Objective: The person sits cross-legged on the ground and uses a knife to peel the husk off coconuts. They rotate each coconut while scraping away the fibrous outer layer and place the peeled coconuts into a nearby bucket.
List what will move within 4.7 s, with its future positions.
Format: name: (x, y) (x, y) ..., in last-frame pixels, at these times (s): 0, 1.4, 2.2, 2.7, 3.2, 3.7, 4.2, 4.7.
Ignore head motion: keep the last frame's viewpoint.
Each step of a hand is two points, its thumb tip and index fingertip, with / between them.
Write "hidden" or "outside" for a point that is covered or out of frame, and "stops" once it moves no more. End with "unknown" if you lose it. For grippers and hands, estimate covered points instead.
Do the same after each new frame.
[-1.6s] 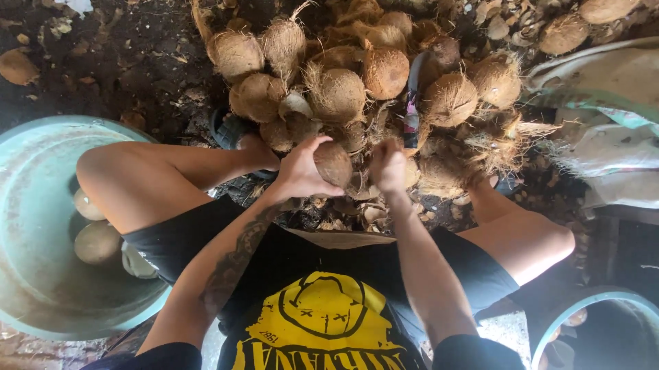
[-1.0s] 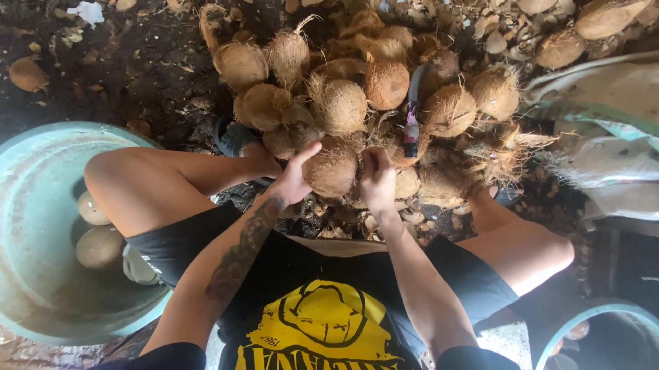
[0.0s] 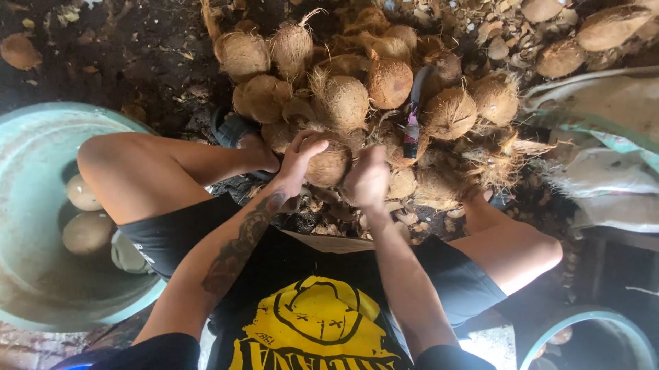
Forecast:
left hand: (330, 141)/(324, 131) (332, 144)/(327, 127) (316, 124)/(342, 132) (331, 142)/(332, 132) (322, 136)/(310, 141) (332, 140)/(316, 136) (331, 150)/(324, 134) (329, 147)/(325, 128)
right hand: (357, 157)/(355, 154) (347, 164)/(343, 159) (385, 153)/(381, 154) (369, 157)/(370, 156) (318, 172)/(323, 161) (350, 156)/(353, 149) (364, 152)/(367, 157) (373, 150)/(375, 153)

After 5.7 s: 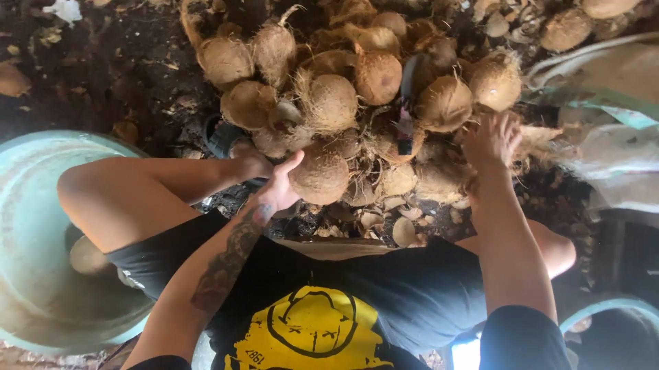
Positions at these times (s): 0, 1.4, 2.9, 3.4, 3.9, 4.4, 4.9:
brown coconut: (320, 176) (314, 166) (303, 152) (296, 153) (294, 153) (295, 151) (295, 167)
curved knife with pink and black handle: (406, 106) (406, 106) (407, 99) (423, 112) (324, 195) (327, 206) (391, 210)
left hand: (302, 145)/(324, 144) (310, 145)/(303, 151) (280, 118)/(297, 117) (278, 120)/(299, 121) (278, 132)/(292, 133) (292, 157)/(283, 131) (281, 135)/(283, 133)
right hand: (463, 132)/(485, 113) (331, 173)/(325, 169) (392, 139)/(413, 129) (394, 143)/(401, 140) (324, 240)/(327, 242) (327, 235)/(333, 212) (346, 250)/(348, 256)

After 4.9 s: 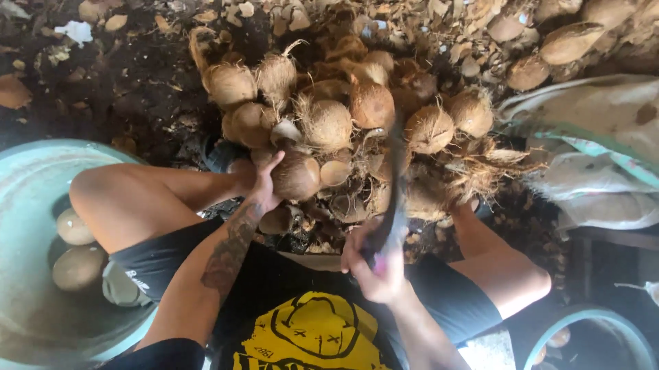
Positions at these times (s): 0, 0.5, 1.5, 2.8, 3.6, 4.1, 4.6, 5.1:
brown coconut: (295, 176) (297, 158) (304, 176) (303, 167) (298, 168) (300, 163) (292, 160) (296, 159)
curved knife with pink and black handle: (391, 206) (364, 193) (347, 215) (349, 216) (396, 193) (365, 192) (346, 201) (339, 205)
left hand: (285, 145)/(284, 146) (272, 133)/(292, 134) (293, 141)/(307, 147) (288, 137)/(307, 139) (285, 145)/(292, 146) (281, 139)/(295, 138) (269, 136)/(296, 134) (272, 137)/(298, 138)
right hand: (349, 245)/(352, 250) (349, 233)/(343, 242) (338, 248)/(336, 250) (336, 247)/(338, 247) (350, 239)/(350, 246) (346, 235)/(343, 238) (339, 239)/(335, 234) (334, 242)/(331, 244)

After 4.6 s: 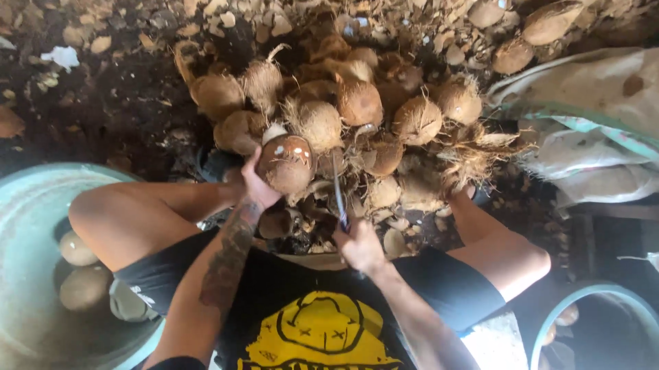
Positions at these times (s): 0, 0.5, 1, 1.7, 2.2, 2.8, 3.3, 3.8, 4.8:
brown coconut: (285, 164) (289, 163) (290, 172) (295, 165) (286, 170) (291, 176) (291, 176) (290, 184) (291, 169)
curved knife with pink and black handle: (340, 200) (335, 206) (334, 208) (345, 204) (356, 205) (347, 208) (328, 206) (423, 253) (335, 205)
left hand: (260, 142)/(287, 139) (264, 143)/(290, 142) (270, 145)/(286, 146) (289, 142)/(294, 141) (264, 129)/(290, 134) (276, 146)/(300, 147) (279, 147)/(293, 152) (282, 159)/(286, 165) (271, 134)/(292, 142)
right hand: (336, 238)/(332, 234) (333, 242)/(330, 244) (326, 237)/(326, 247) (321, 264)/(334, 261) (349, 238)/(347, 244) (342, 243)/(341, 251) (338, 246)/(336, 246) (343, 244)/(348, 249) (332, 242)/(330, 247)

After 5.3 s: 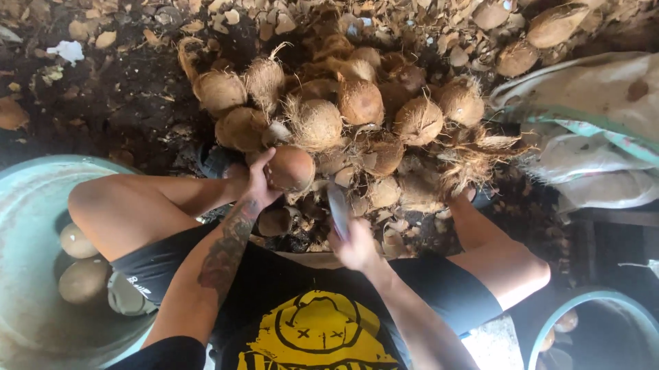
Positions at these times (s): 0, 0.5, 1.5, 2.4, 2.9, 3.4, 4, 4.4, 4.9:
brown coconut: (290, 170) (291, 174) (296, 168) (287, 171) (293, 182) (291, 173) (300, 184) (300, 194) (292, 175)
curved knife with pink and black handle: (338, 211) (429, 237) (331, 199) (348, 208) (335, 208) (328, 201) (324, 207) (351, 210) (332, 200)
left hand: (273, 145)/(282, 152) (276, 146)/(283, 160) (288, 152)/(299, 152) (263, 143)/(290, 144) (284, 149)/(297, 154) (284, 147)/(297, 154) (305, 162)/(303, 169) (296, 166)/(304, 171) (275, 150)/(289, 152)
right hand: (336, 239)/(330, 241) (335, 240)/(341, 239) (334, 246)/(335, 248) (345, 242)/(343, 249) (346, 243)/(346, 248) (339, 244)/(341, 238) (346, 243)/(345, 239) (336, 229)/(338, 232) (327, 234)/(325, 235)

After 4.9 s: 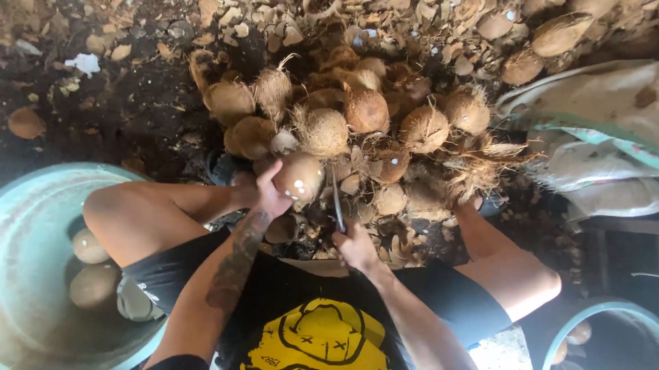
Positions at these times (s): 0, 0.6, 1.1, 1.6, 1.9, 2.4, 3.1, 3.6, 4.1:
brown coconut: (299, 178) (297, 174) (296, 180) (296, 173) (294, 164) (292, 168) (298, 177) (297, 166) (300, 175)
curved knife with pink and black handle: (338, 203) (332, 203) (380, 197) (341, 211) (355, 204) (338, 204) (340, 195) (326, 189) (336, 183)
left hand: (283, 154)/(296, 155) (281, 149)/(299, 154) (276, 151)/(302, 151) (288, 148)/(297, 149) (268, 147)/(287, 143) (273, 141)/(287, 144) (278, 147)/(294, 150) (275, 145)/(290, 148) (272, 148)/(295, 150)
right hand: (333, 237)/(330, 239) (332, 243)/(331, 245) (341, 232)/(348, 233) (336, 241)/(336, 238) (334, 233)/(339, 226) (332, 236)/(330, 237) (329, 229)/(329, 220) (325, 228)/(325, 213) (325, 221)/(323, 208)

